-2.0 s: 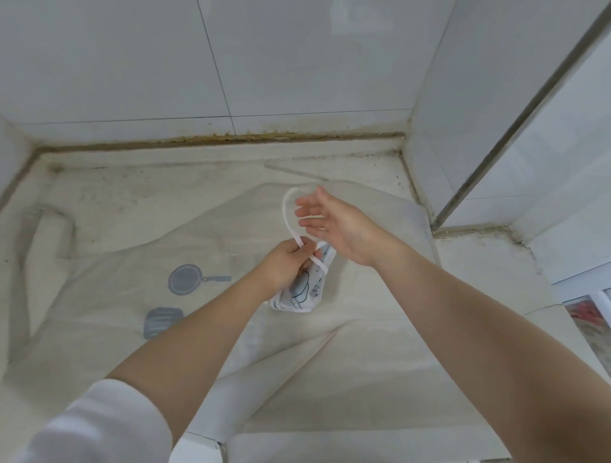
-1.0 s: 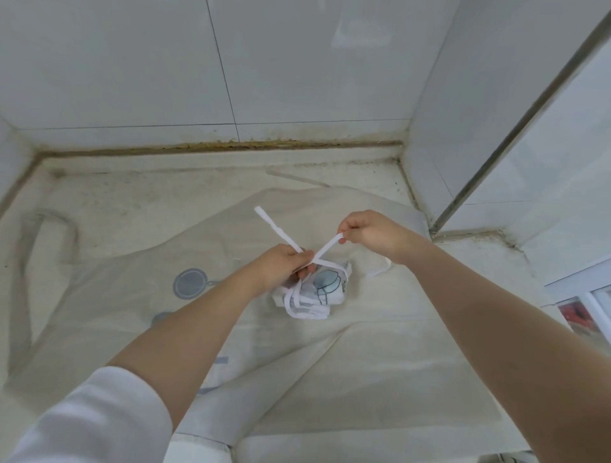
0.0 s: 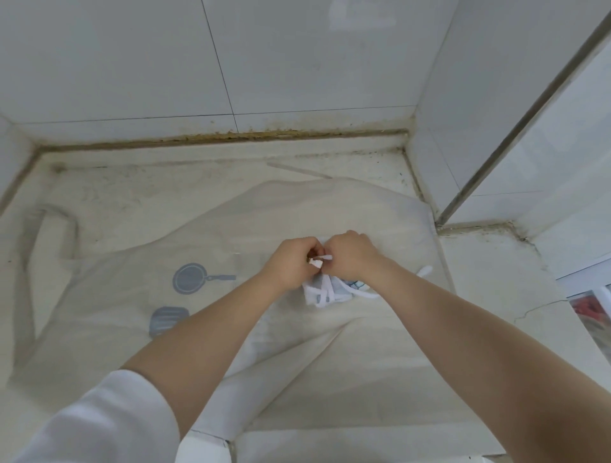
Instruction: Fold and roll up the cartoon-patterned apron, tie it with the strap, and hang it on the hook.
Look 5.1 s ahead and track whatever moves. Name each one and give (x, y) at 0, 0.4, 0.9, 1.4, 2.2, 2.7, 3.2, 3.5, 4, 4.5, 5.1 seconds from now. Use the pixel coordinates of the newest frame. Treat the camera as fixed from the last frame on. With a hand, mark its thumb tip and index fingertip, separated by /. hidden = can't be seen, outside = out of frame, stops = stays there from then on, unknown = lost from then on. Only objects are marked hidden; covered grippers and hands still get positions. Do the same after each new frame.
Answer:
white cartoon-patterned apron: (332, 290) (318, 266) (329, 265) (324, 275) (331, 283) (349, 273) (347, 260) (339, 262) (346, 267) (357, 265) (362, 273)
left hand: (319, 263)/(320, 260) (320, 242)/(319, 241) (309, 241)/(321, 248) (282, 240)/(275, 263) (326, 252)/(325, 239) (343, 231)/(340, 240) (325, 219)/(329, 230) (323, 226)/(314, 244) (353, 225)/(337, 252) (345, 209)/(357, 233) (360, 226)/(350, 242)
right hand: (318, 260)/(332, 262) (322, 250)/(316, 248) (330, 204)/(323, 208) (332, 223)/(327, 237) (332, 233)/(327, 254) (344, 218)/(347, 236) (380, 208)/(373, 221) (367, 169)/(355, 177) (335, 177)/(333, 184) (369, 163)/(367, 170) (349, 155)/(342, 155)

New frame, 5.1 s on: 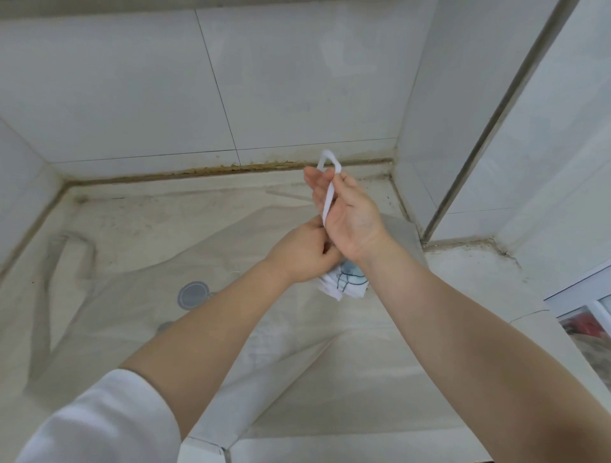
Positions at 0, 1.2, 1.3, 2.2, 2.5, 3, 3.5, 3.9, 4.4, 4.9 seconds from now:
white cartoon-patterned apron: (344, 280) (334, 267) (337, 266) (364, 250) (368, 251) (342, 244) (356, 227) (356, 251) (379, 237) (384, 245)
left hand: (342, 240)/(334, 253) (327, 238)/(315, 246) (321, 235)/(317, 236) (363, 200)/(351, 204) (337, 208)/(319, 219) (294, 209)/(297, 202) (327, 181)/(334, 177) (322, 198)/(338, 202) (341, 176)/(355, 172) (354, 181)/(380, 180)
right hand: (329, 179)/(321, 178) (334, 233)/(319, 219) (331, 227)/(322, 219) (368, 204)/(355, 206) (376, 211)/(374, 203) (372, 218)/(366, 220) (381, 184)/(375, 180) (378, 198)/(389, 201) (389, 173)/(402, 182) (399, 180)/(409, 190)

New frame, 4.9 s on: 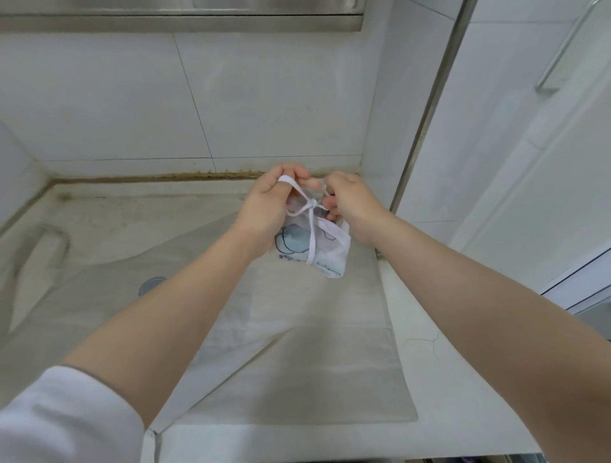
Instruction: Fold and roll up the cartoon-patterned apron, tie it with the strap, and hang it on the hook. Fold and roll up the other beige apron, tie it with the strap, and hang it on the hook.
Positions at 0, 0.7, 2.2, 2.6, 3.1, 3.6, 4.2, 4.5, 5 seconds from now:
white cartoon-patterned apron: (313, 241) (321, 241) outside outside outside outside outside outside outside
left hand: (287, 182)/(305, 180) (306, 188)/(322, 188) outside unknown
right hand: (331, 184)/(334, 191) (316, 208)/(321, 211) outside unknown

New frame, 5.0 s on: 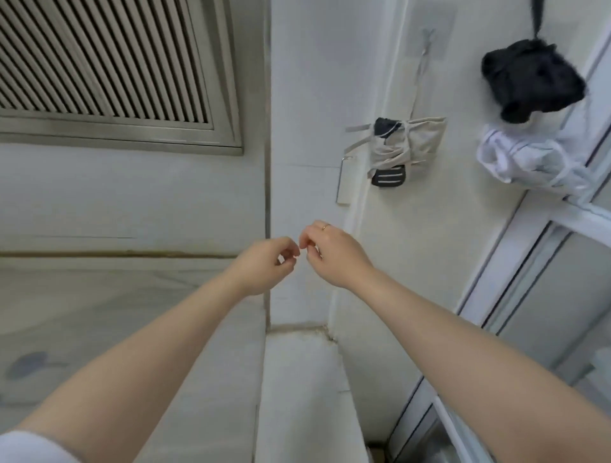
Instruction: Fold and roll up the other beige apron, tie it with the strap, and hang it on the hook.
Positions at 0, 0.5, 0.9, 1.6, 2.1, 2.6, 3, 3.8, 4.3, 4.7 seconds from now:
beige apron with utensil print: (95, 334) (95, 334) outside outside outside outside outside outside outside outside
left hand: (291, 258)/(296, 255) (89, 344)/(93, 338) (36, 407)/(46, 366) (56, 372)/(68, 364) (23, 406)/(62, 363) outside/(11, 399) outside/(26, 399) (9, 390)/(17, 382) outside (33, 357)/(41, 349)
right hand: (311, 244)/(303, 243) (157, 348)/(162, 342) (114, 390)/(146, 349) (91, 402)/(102, 372) (110, 354)/(114, 360) (8, 404)/(29, 417) (19, 405)/(31, 433) (77, 312)/(92, 298) (57, 400)/(57, 367) (98, 345)/(112, 331)

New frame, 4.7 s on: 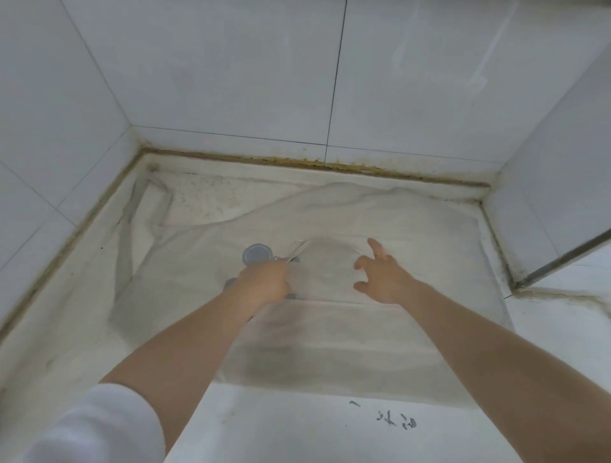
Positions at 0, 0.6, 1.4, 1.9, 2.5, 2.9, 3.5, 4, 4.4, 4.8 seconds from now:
beige apron with utensil print: (320, 296) (327, 289) (323, 284) (324, 284) (327, 295) (327, 303) (315, 308) (305, 315) (287, 311) (293, 313)
left hand: (287, 283)/(282, 271) (299, 200)/(289, 195) (323, 184)/(329, 215) (320, 190)/(319, 188) (309, 228)/(308, 230) (307, 269)/(295, 283) (280, 276)/(278, 271) (407, 284)/(386, 257) (385, 291)/(355, 260) (404, 295)/(377, 263)
right hand: (353, 281)/(352, 263) (361, 222)/(360, 207) (353, 204)/(354, 204) (370, 206)/(370, 202) (376, 254)/(355, 226) (362, 148)/(349, 145) (413, 274)/(409, 269) (426, 266)/(415, 259) (452, 267)/(449, 263) (463, 279)/(453, 289)

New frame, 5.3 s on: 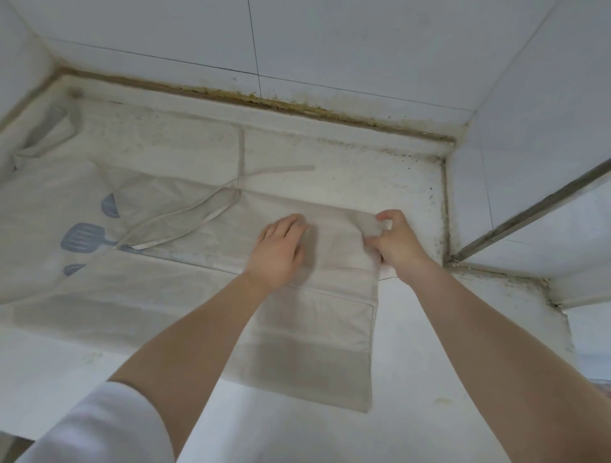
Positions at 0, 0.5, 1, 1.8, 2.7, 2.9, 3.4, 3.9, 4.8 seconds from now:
beige apron with utensil print: (177, 265) (180, 268) (212, 268) (202, 222) (196, 222) (197, 227) (201, 218) (212, 219) (209, 226)
left hand: (302, 244)/(304, 224) (287, 254)/(281, 236) (217, 228)/(219, 226) (211, 259)/(209, 221) (161, 254)/(171, 256) (115, 247)/(128, 247) (195, 256)/(209, 223) (216, 259)/(212, 225) (316, 288)/(319, 250)
right hand: (366, 240)/(374, 222) (373, 253)/(373, 232) (286, 252)/(295, 219) (226, 311)/(226, 265) (209, 255)/(214, 258) (227, 251)/(234, 255) (223, 242)/(233, 242) (315, 257)/(330, 257) (333, 260)/(343, 234)

